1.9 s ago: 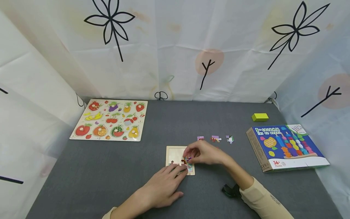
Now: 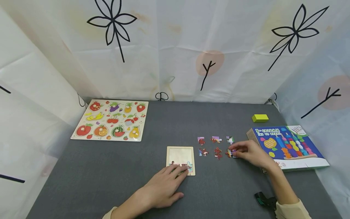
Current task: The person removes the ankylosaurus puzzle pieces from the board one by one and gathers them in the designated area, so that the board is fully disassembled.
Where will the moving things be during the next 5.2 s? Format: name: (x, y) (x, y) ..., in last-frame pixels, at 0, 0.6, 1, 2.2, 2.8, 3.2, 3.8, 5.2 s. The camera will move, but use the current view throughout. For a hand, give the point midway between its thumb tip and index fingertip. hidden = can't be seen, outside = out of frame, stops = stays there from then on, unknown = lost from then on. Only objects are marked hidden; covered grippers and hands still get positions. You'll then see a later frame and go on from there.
teal and red corner puzzle piece: hidden hidden hidden (173, 167) (172, 167) (173, 167) (173, 168) (205, 170)
left hand: (186, 185) (186, 185) (186, 185) (186, 193) (186, 195) stops
right hand: (231, 152) (232, 152) (231, 150) (195, 156) (175, 164) (174, 165) (172, 165) (206, 168)

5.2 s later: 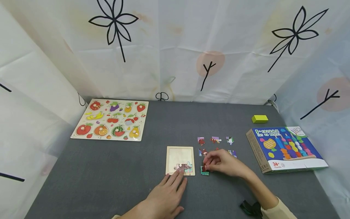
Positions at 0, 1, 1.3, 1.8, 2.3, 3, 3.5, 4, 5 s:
red and green edge puzzle piece: (180, 167) (180, 167) (180, 167) (180, 167) (180, 167) (181, 169) (181, 169) (183, 169) (210, 168)
right hand: (205, 168) (205, 167) (203, 166) (196, 166) (184, 165) (177, 166) (178, 167) (180, 167) (211, 166)

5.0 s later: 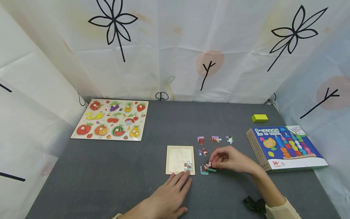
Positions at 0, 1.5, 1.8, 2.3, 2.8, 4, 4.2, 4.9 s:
red and green edge puzzle piece: (210, 167) (220, 171) stops
left hand: (190, 199) (190, 199) (190, 199) (190, 198) (190, 192) (172, 171) (172, 171) unknown
right hand: (211, 165) (221, 169) (221, 167) (213, 166) (198, 165) (189, 167) (188, 167) (191, 165)

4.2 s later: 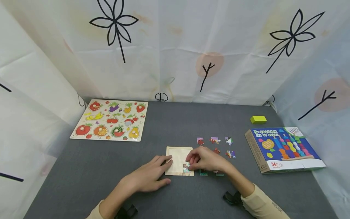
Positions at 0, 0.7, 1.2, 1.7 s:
turquoise corner puzzle piece: (187, 168) (190, 168) (214, 165) (232, 170)
right hand: (188, 167) (190, 166) (216, 163) (231, 166)

